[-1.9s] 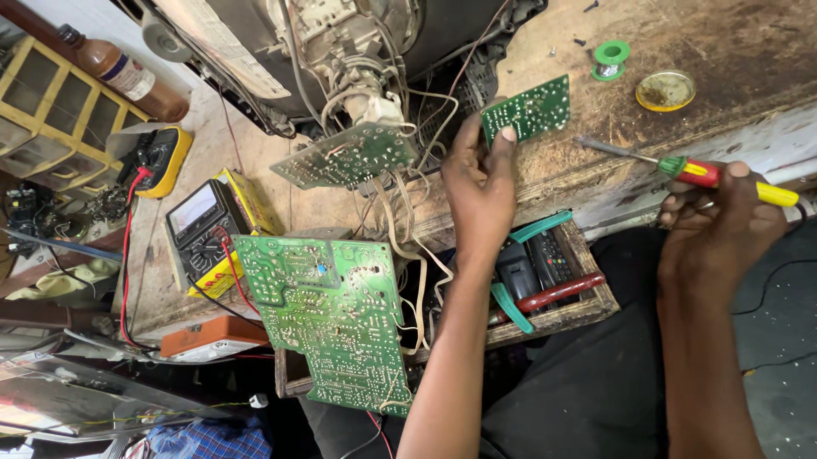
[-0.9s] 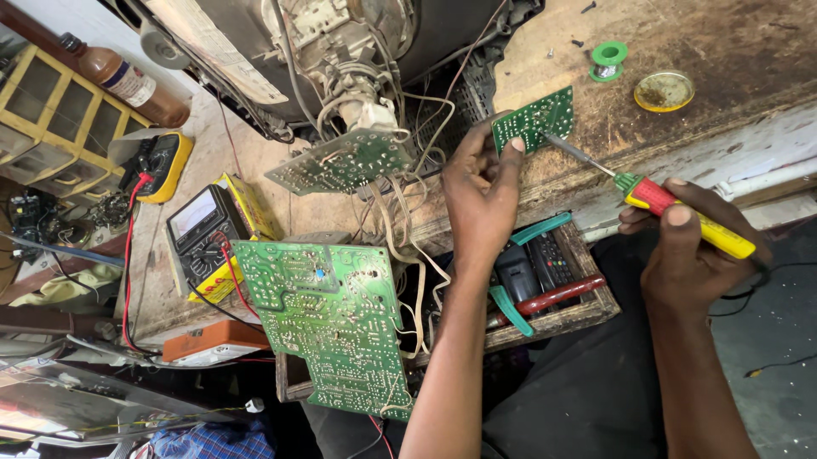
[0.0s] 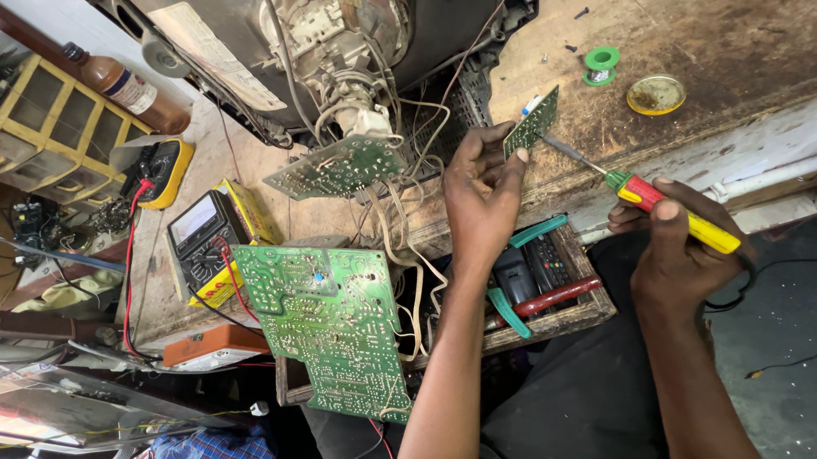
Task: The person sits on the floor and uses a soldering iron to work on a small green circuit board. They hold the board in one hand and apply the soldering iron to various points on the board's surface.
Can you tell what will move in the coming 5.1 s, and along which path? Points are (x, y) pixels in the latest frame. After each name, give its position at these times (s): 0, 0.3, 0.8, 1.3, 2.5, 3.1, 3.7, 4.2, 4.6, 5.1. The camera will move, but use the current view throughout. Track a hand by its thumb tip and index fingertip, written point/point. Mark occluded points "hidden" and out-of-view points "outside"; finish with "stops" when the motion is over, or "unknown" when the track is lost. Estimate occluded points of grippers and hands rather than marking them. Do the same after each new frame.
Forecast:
yellow and red soldering iron: (637, 191) (637, 193) (640, 193) (670, 194) (727, 171) (620, 214) (660, 206) (651, 202) (652, 202) (661, 186)
left hand: (521, 153)/(512, 134) (521, 152)/(510, 130) (519, 153)/(510, 131) (512, 149)/(497, 122) (510, 146)/(507, 126) (512, 146)/(508, 126) (508, 147)/(499, 118) (510, 147)/(505, 118) (508, 157)/(493, 126) (516, 155)/(512, 119)
right hand: (668, 208)/(663, 194) (670, 207)/(661, 194) (672, 208)/(664, 195) (715, 209)/(694, 200) (769, 192)/(749, 179) (642, 229)/(644, 213) (692, 226)/(688, 207) (685, 219)/(674, 210) (696, 219)/(679, 208) (703, 197)/(674, 198)

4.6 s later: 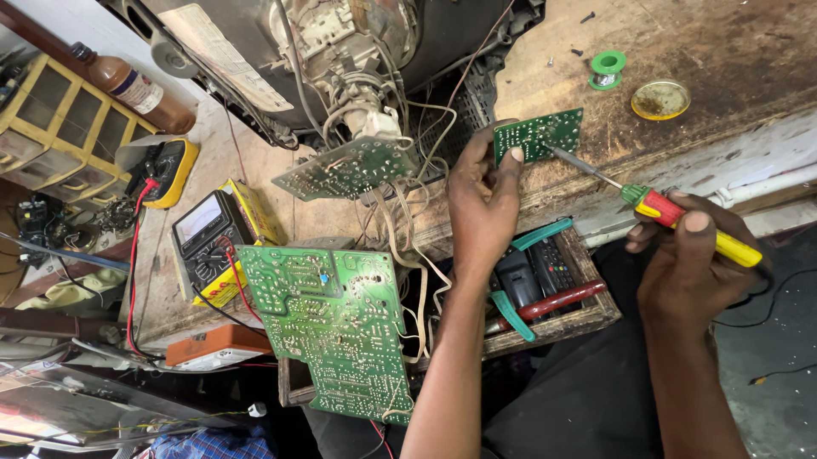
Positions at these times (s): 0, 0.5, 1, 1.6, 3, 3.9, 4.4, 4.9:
small green circuit board: (539, 136) (542, 138) (546, 143) (546, 142) (560, 136) (533, 127) stops
yellow and red soldering iron: (655, 207) (663, 190) (667, 184) (664, 186) (696, 180) (655, 214) (634, 208) (632, 206)
left hand: (511, 160)/(496, 129) (518, 158)/(515, 122) (520, 161)/(521, 127) (518, 157)/(522, 124) (528, 161)/(537, 123) (514, 153)/(500, 115) stops
right hand: (698, 223)/(681, 212) (705, 201)/(676, 202) (708, 186)/(673, 183) (701, 190)/(671, 191) (741, 179)/(696, 182) (684, 230)/(679, 216) (655, 224)/(657, 208) (652, 223)/(654, 208)

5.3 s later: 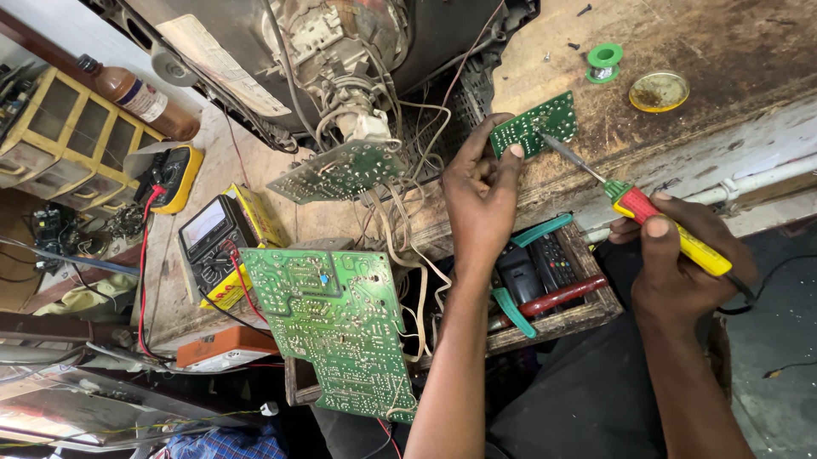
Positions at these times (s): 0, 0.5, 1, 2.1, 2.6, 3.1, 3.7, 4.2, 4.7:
yellow and red soldering iron: (633, 205) (632, 206) (620, 212) (716, 198) (739, 178) (756, 146) (657, 178) stops
left hand: (516, 156)/(501, 116) (516, 152)/(504, 115) (516, 154)/(504, 116) (511, 152)/(495, 111) (499, 144)/(498, 115) stops
right hand: (657, 219)/(656, 206) (653, 221)/(655, 209) (639, 225)/(640, 210) (757, 213)/(729, 216) (777, 200)/(743, 201) (790, 172)/(756, 166) (699, 184)/(671, 192) (697, 185)/(669, 189) (693, 184)/(663, 185)

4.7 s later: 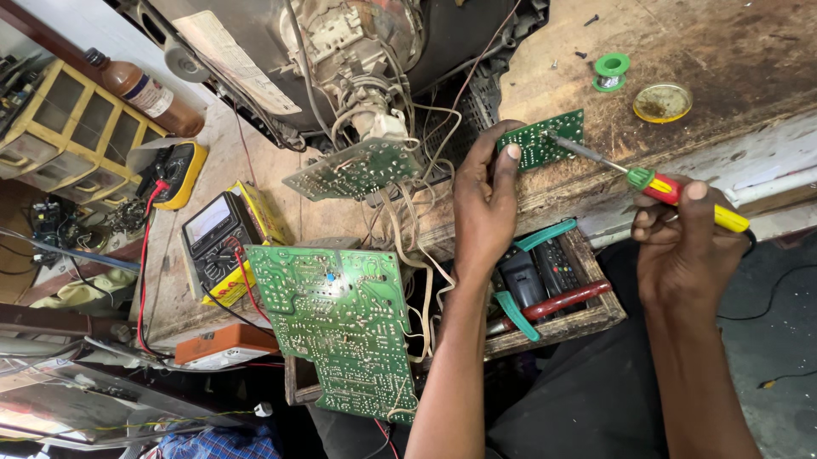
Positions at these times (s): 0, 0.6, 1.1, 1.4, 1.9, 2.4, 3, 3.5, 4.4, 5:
small green circuit board: (543, 140) (541, 140) (541, 137) (543, 137) (554, 128) (537, 124) stops
yellow and red soldering iron: (657, 186) (658, 196) (640, 207) (635, 210) (647, 214) (691, 195) (643, 215) (617, 210) (622, 209) (629, 208)
right hand: (697, 192)/(667, 193) (691, 211)/(678, 201) (659, 224)/(664, 212) (650, 225)/(656, 217) (666, 230)/(673, 214) (735, 202)/(712, 202) (666, 235)/(667, 215) (632, 234)/(673, 226) (646, 228)/(650, 205) (653, 228)/(656, 208)

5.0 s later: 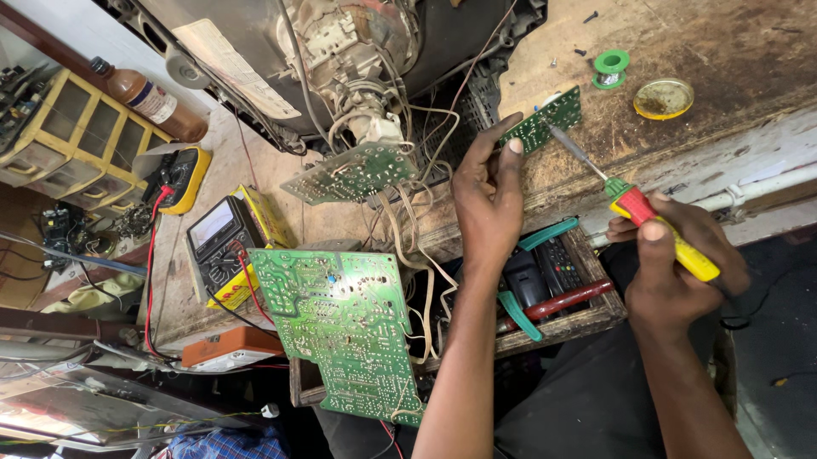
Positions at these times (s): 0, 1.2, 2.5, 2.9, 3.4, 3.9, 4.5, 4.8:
small green circuit board: (541, 122) (544, 124) (580, 117) (604, 147) (548, 168) (537, 167) (545, 173) (547, 173)
yellow and red soldering iron: (631, 204) (644, 201) (696, 119) (689, 92) (642, 149) (693, 176) (681, 174) (678, 174)
left hand: (515, 145)/(516, 121) (519, 145)/(517, 119) (566, 179)/(548, 153) (546, 183)/(548, 144) (515, 141)/(531, 135) (496, 138)/(530, 120) (503, 142)/(535, 122) (505, 139)/(541, 121)
right hand: (656, 224)/(659, 203) (676, 219)/(668, 204) (636, 199)/(717, 138) (573, 186)/(686, 104) (593, 216)/(656, 155) (756, 194)/(699, 192) (730, 183)/(687, 182) (719, 182)/(684, 181)

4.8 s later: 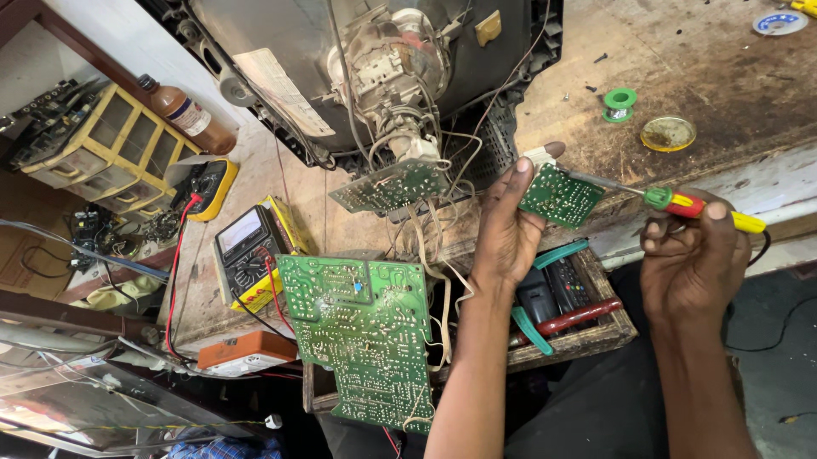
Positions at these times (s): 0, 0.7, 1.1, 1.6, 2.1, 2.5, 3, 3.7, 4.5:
small green circuit board: (559, 195) (560, 191) (560, 194) (556, 190) (553, 184) (552, 182) (550, 178) (547, 177) (541, 175)
yellow and red soldering iron: (680, 204) (670, 204) (672, 204) (679, 210) (675, 229) (676, 230) (676, 232) (675, 236) (628, 252)
left hand: (522, 162)/(556, 148) (524, 168)/(553, 154) (530, 169)/(546, 166) (524, 169)/(535, 157) (529, 167)/(536, 155) (532, 167)/(535, 155) (534, 162)/(532, 152) (542, 166)/(535, 152) (554, 174)/(526, 152)
right hand: (718, 213)/(685, 211) (703, 216)/(675, 210) (704, 213)/(677, 213) (713, 223)/(686, 224) (705, 251)/(700, 235) (713, 254)/(708, 237) (706, 254)/(708, 234) (704, 257)/(708, 234) (641, 273)/(655, 249)

